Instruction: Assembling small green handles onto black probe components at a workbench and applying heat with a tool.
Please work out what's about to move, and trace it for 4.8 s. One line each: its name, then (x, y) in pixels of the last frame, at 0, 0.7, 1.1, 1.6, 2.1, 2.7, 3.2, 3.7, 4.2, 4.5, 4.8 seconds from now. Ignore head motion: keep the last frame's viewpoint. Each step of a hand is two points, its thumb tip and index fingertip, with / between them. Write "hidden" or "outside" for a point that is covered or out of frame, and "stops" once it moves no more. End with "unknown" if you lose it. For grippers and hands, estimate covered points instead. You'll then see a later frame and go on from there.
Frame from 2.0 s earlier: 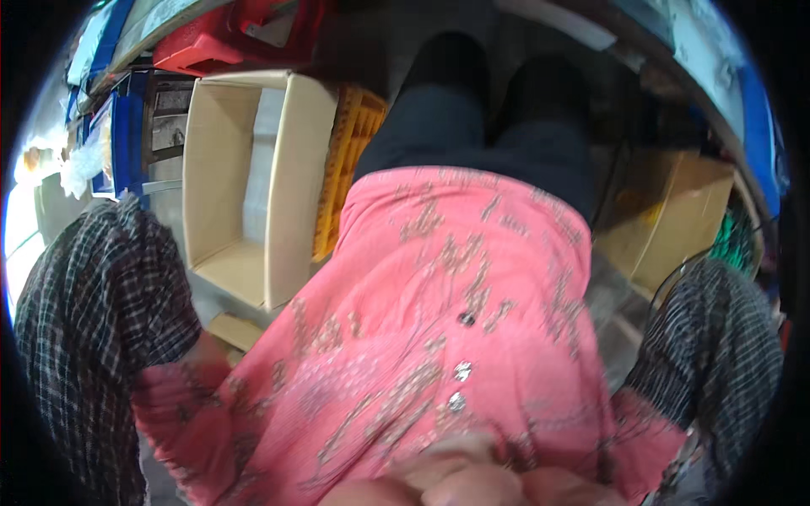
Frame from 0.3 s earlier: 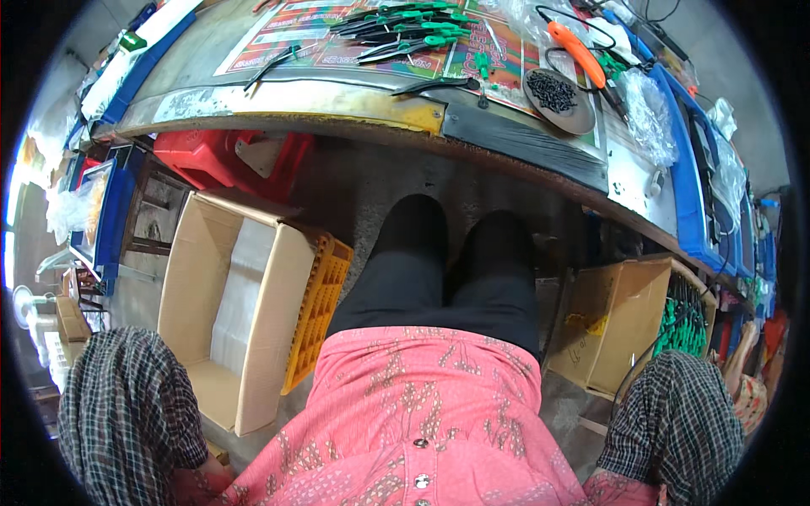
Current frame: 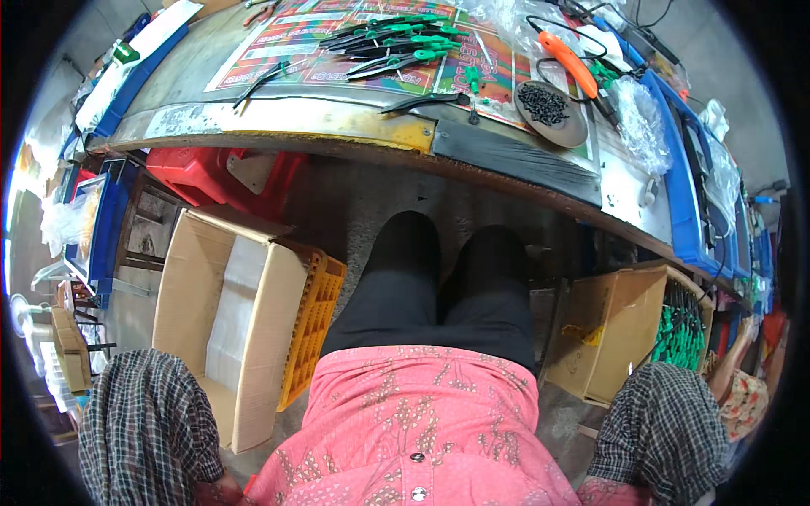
black compass leg with threaded rod and green wheel: (259, 83) (259, 83) (270, 83) (288, 87) (296, 94) (399, 241) (374, 253) (368, 251) (366, 249) (361, 250) (372, 261)
black plastic compass leg: (425, 100) (425, 100) (425, 100) (425, 100) (425, 100) (425, 100) (425, 100) (425, 100) (425, 101) (430, 95) (510, 180)

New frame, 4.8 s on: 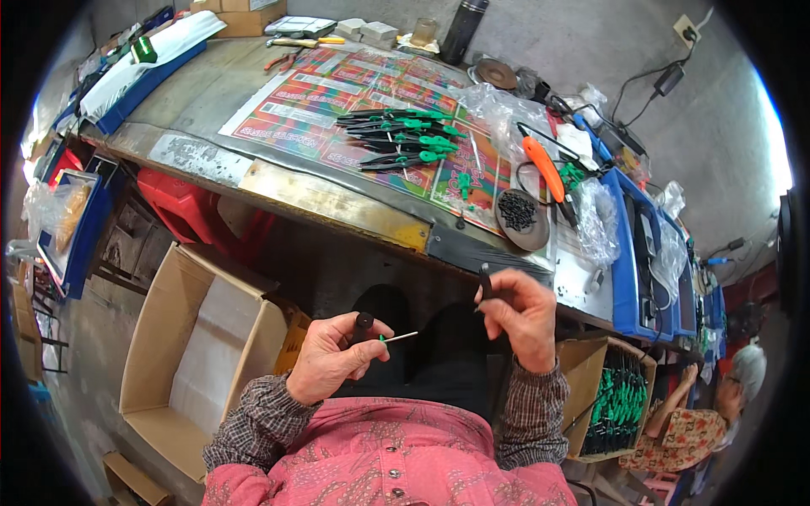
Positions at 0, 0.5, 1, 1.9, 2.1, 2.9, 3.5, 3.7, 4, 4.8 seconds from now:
black compass leg with threaded rod and green wheel: (361, 331) (396, 358) (402, 358) (429, 377) (435, 376) (438, 373) (439, 374) (437, 377) (437, 382) (436, 374)
black plastic compass leg: (486, 288) (512, 346) (509, 348) (502, 367) (503, 366) (501, 371) (496, 377) (491, 379) (484, 383) (499, 368)
left hand: (382, 347)/(387, 335) (421, 373)/(425, 359) (426, 374)/(430, 360) (448, 387)/(450, 378) (454, 387)/(455, 376) (459, 382)/(459, 374) (458, 384)/(460, 373) (453, 387)/(457, 375) (450, 390)/(454, 376) (455, 383)/(456, 378)
right hand: (481, 303)/(484, 288) (493, 356)/(498, 344) (489, 361)/(490, 349) (482, 383)/(481, 372) (485, 383)/(484, 371) (481, 385)/(481, 372) (473, 388)/(479, 374) (469, 391)/(474, 376) (468, 386)/(472, 375) (484, 382)/(481, 374)

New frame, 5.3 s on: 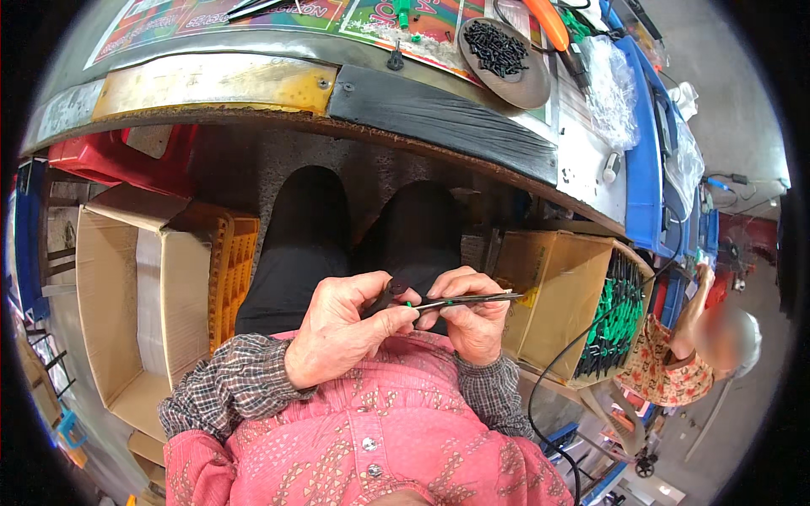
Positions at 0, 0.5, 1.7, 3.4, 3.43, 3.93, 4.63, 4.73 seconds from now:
black plastic compass leg: (473, 299) (450, 313) (460, 292) (461, 287) (462, 286) (462, 286) (460, 291) (459, 292)
left hand: (410, 314)/(411, 305) (404, 322)/(406, 304) (400, 306)/(405, 301) (393, 314)/(397, 304) (394, 312)/(398, 304) (403, 306)/(405, 299) stops
right hand: (449, 311)/(446, 295) (437, 305)/(436, 295) (439, 303)/(436, 291) (442, 299)/(437, 287) (442, 300)/(436, 288) (444, 298)/(436, 287) (435, 300)/(433, 288) (434, 299)/(434, 288)

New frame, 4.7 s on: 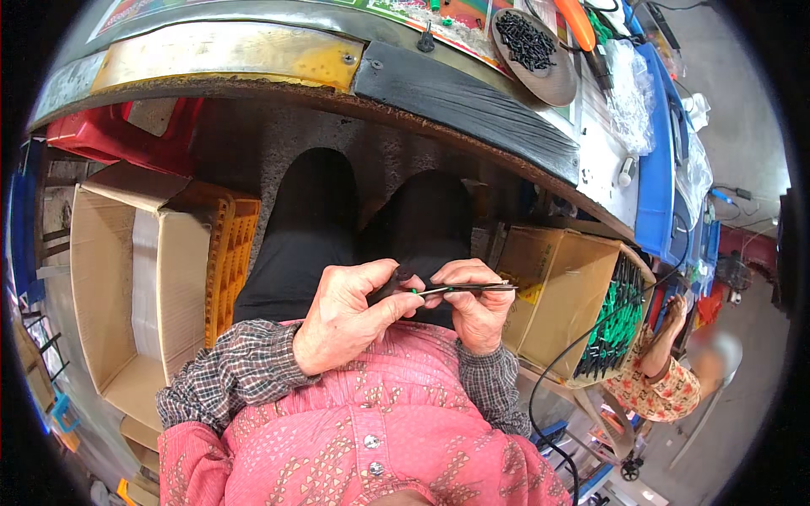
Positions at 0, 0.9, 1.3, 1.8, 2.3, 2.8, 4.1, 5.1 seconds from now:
black compass leg with threaded rod and green wheel: (386, 288) hidden hidden hidden (373, 315) (390, 305) (360, 282) (377, 294)
black plastic compass leg: (471, 287) (443, 274) (432, 278) (429, 287) (419, 299) (432, 290) (422, 252) (418, 232)
left hand: (412, 299)/(414, 293) (393, 317)/(410, 302) (390, 325)/(407, 305) (386, 327)/(403, 313) (384, 332)/(402, 319) (390, 308)/(405, 297) (381, 265)/(392, 215) (385, 287)/(408, 189)
right hand: (446, 293)/(445, 282) (436, 291)/(430, 287) (431, 289)/(426, 290) (428, 299)/(425, 301) (420, 299)/(409, 288) (441, 276)/(417, 266) (410, 270)/(414, 249) (374, 299)/(436, 213)

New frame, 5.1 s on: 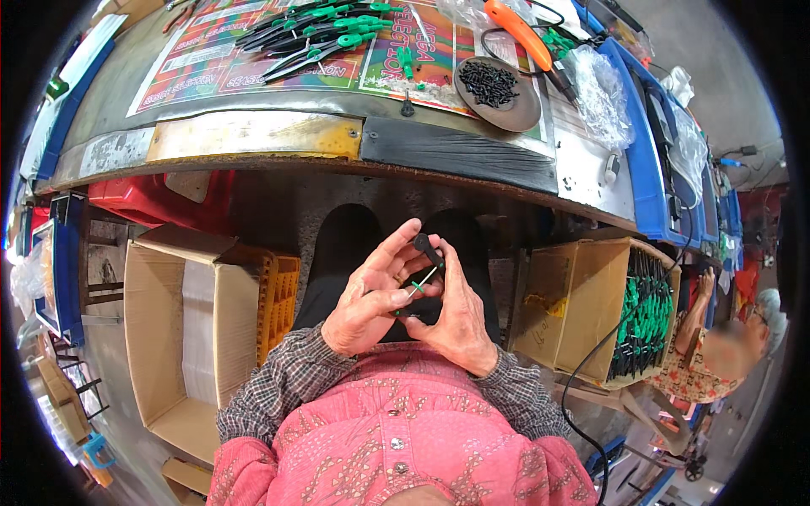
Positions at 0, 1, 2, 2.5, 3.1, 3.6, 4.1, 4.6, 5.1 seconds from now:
black compass leg with threaded rod and green wheel: (402, 307) (389, 308) (392, 285) (390, 291) (381, 290) (381, 305) stops
black plastic compass leg: (434, 259) (408, 270) (412, 276) (408, 281) (403, 282) (403, 300) stops
left hand: (406, 298)/(417, 224) (369, 248)/(397, 253) (390, 289)/(387, 270) (386, 276)/(390, 260) (384, 261)/(392, 261) (391, 271)/(399, 269) stops
right hand: (405, 320)/(446, 241) (400, 318)/(415, 266) (398, 312)/(410, 277) (415, 291)/(408, 296) (409, 297)/(397, 297) (397, 302)/(398, 297) (392, 312)/(401, 307) (387, 312)/(395, 305) (389, 308)/(395, 296)

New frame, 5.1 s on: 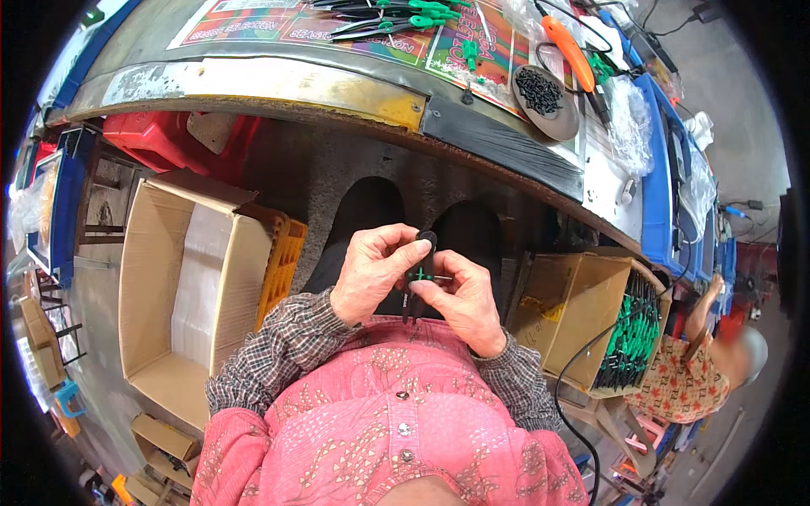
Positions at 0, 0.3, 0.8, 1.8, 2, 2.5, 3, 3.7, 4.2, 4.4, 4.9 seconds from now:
black compass leg with threaded rod and green wheel: (409, 280) (411, 279) (407, 280) (415, 284) (414, 282) (410, 272) (404, 265) (413, 243) (396, 243) (399, 245) (405, 251)
black plastic compass leg: (425, 276) (424, 277) (422, 278) (430, 271) (430, 270) (424, 260) (419, 250) (426, 241) (419, 248) (425, 246) (418, 237)
left hand: (426, 244)/(427, 247) (426, 247)/(430, 247) (420, 248)/(425, 249) (426, 265)/(428, 262) (422, 263)/(423, 257) (415, 244)/(418, 244) (408, 240)/(416, 232) (415, 249)/(399, 218) (400, 232)/(409, 219) (405, 237)/(414, 212) (410, 236)/(418, 233)
right hand: (415, 281)/(421, 271) (416, 286)/(423, 281) (412, 295)/(414, 276) (437, 250)/(437, 245) (439, 244)/(437, 242) (426, 235)/(436, 240) (414, 260)/(422, 252) (421, 256)/(434, 245) (413, 264)/(431, 235) (419, 256)/(428, 231) (429, 249)/(440, 232)

